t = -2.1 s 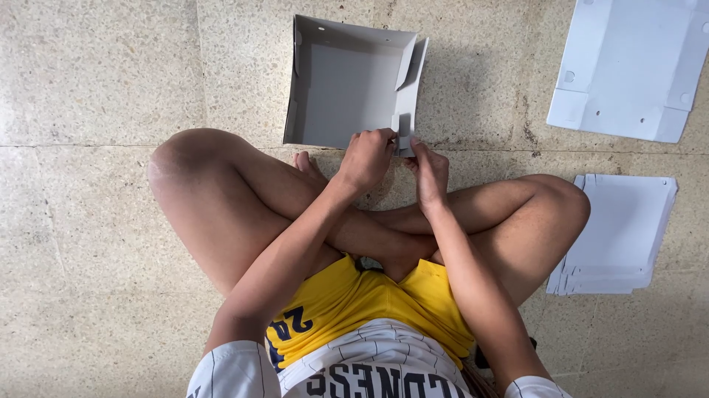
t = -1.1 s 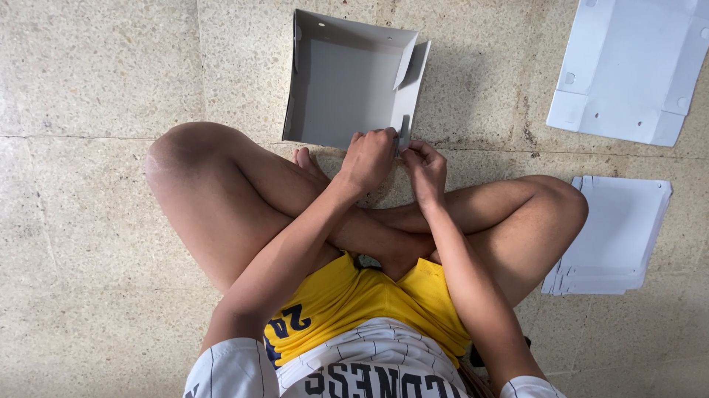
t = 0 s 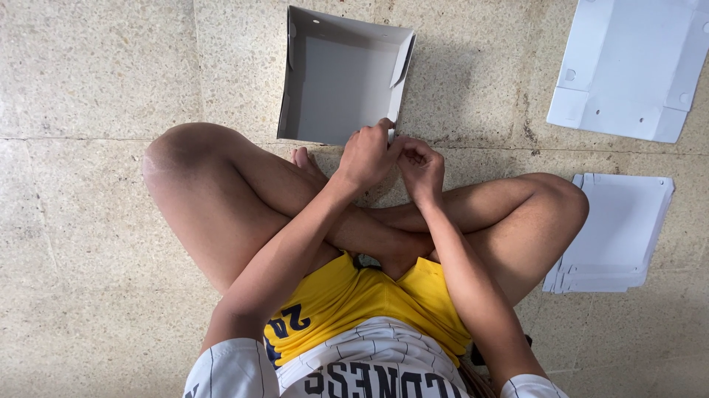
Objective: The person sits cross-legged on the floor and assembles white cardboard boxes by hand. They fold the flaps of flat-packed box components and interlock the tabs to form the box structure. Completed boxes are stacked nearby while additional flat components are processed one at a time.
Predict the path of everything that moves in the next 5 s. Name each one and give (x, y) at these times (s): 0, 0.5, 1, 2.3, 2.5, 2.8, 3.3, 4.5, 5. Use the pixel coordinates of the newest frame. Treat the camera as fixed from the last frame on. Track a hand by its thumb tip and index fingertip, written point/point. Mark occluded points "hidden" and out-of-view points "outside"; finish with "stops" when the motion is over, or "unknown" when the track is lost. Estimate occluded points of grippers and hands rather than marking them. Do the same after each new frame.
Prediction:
open white cardboard box with gray interior: (343, 80) (374, 107) (359, 110) (356, 113) stops
left hand: (401, 139)/(391, 130) (409, 151)/(400, 130) (407, 154)/(418, 134) (410, 133)/(421, 117) (410, 137)/(421, 121) (409, 137)/(422, 122) (410, 139)/(423, 121) (409, 128)/(424, 119) (412, 124)/(420, 121)
right hand: (396, 150)/(398, 144) (433, 130)/(453, 115) (426, 132)/(440, 117) (430, 138)/(424, 129) (425, 135)/(422, 125) (427, 136)/(426, 127) (431, 138)/(429, 128) (427, 136)/(425, 127) (422, 139)/(418, 131)

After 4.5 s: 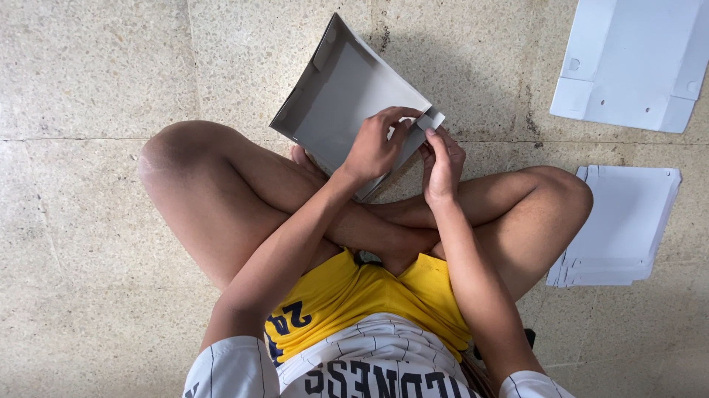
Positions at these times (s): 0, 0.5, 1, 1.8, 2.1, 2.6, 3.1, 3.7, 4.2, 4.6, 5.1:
open white cardboard box with gray interior: (353, 106) (350, 106) (345, 105) (346, 102) (359, 95) (386, 66) (403, 68) (406, 65) (407, 70) (396, 76) (419, 47)
left hand: (408, 121)/(422, 112) (410, 118)/(419, 115) (408, 121)/(411, 104) (416, 121)/(415, 111) (420, 124)/(424, 121) (389, 135)/(395, 130) (337, 122)/(344, 128) (340, 121)/(341, 113) (353, 111)/(347, 77) (348, 122)/(347, 97) (361, 84)/(326, 52)
right hand: (426, 130)/(424, 120) (421, 132)/(417, 125) (415, 131)/(415, 126) (405, 137)/(436, 103) (422, 130)/(447, 111) (418, 138)/(438, 101) (423, 141)/(420, 135) (413, 141)/(426, 120) (414, 135)/(466, 98) (407, 133)/(424, 115) (430, 137)/(426, 129)

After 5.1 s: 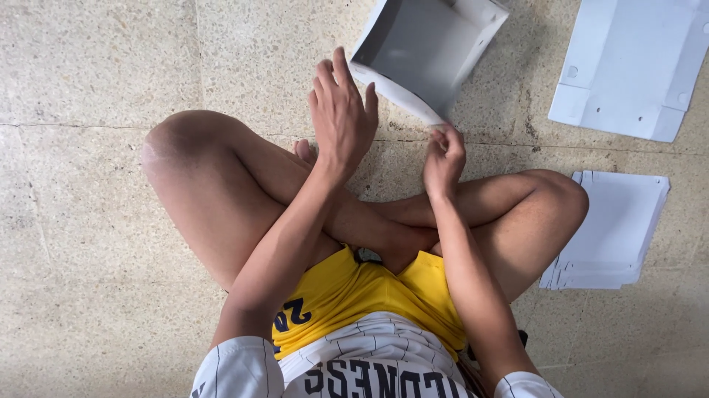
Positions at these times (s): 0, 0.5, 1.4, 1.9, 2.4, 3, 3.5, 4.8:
open white cardboard box with gray interior: (427, 50) (402, 64) (400, 63) (389, 45) (269, 18) outside stops
left hand: (370, 84)/(338, 50) (389, 120)/(350, 73) (378, 135)/(343, 75) (372, 126)/(372, 68) (431, 147)/(426, 99) (426, 144)/(432, 131) (393, 168)/(402, 148) (584, 209)/(600, 175)
right hand: (435, 139)/(431, 131) (418, 129)/(463, 99) (414, 146)/(447, 107) (405, 133)/(402, 120) (301, 96)/(288, 81) (351, 213)/(350, 195) (630, 248)/(628, 239) (531, 224)/(537, 225)

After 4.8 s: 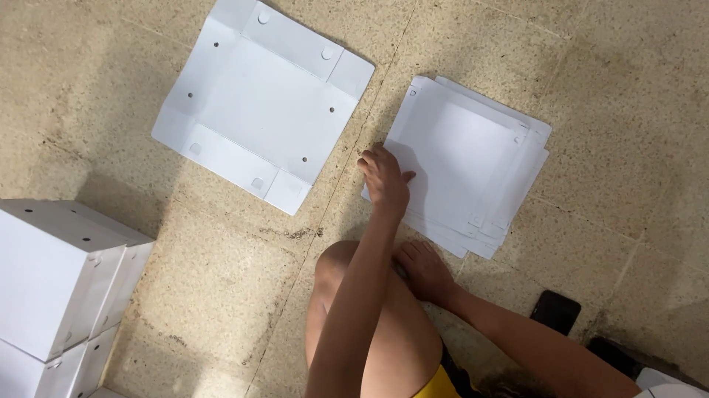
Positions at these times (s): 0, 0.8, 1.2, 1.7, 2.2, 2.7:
flat white and gray cardboard lid sheet: (452, 160) (465, 150) (404, 180) (180, 368) (209, 342) (212, 337)
left hand: (414, 178)/(378, 156) (415, 180)/(382, 147) (373, 233)/(362, 210) outside (257, 378)/(260, 362) (255, 385)/(223, 367)
right hand: (391, 264)/(394, 260) (394, 265)/(400, 262) (395, 269)/(398, 267) (400, 273)/(404, 283) (401, 279)/(408, 285) (401, 254)/(401, 236)

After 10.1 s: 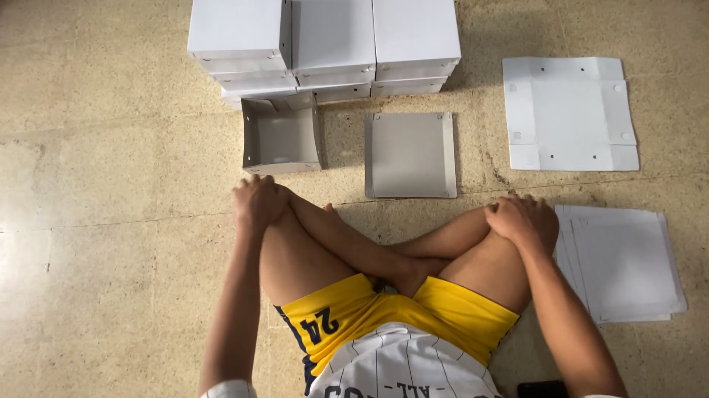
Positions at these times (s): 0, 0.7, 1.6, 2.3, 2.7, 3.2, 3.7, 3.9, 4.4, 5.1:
left hand: (282, 191)/(272, 192) (384, 252)/(376, 254) (402, 201)/(399, 187) (424, 180)/(431, 159) (436, 191)/(444, 167) (439, 189)/(441, 164) stops
right hand: (483, 208)/(494, 208) (442, 221)/(444, 218) (450, 183)/(460, 168) (438, 181)/(435, 177) (442, 185)/(443, 184) (445, 193)/(444, 195) (445, 177)/(445, 177) (446, 172)/(445, 172) (447, 137)/(440, 138) (443, 147)/(444, 150)

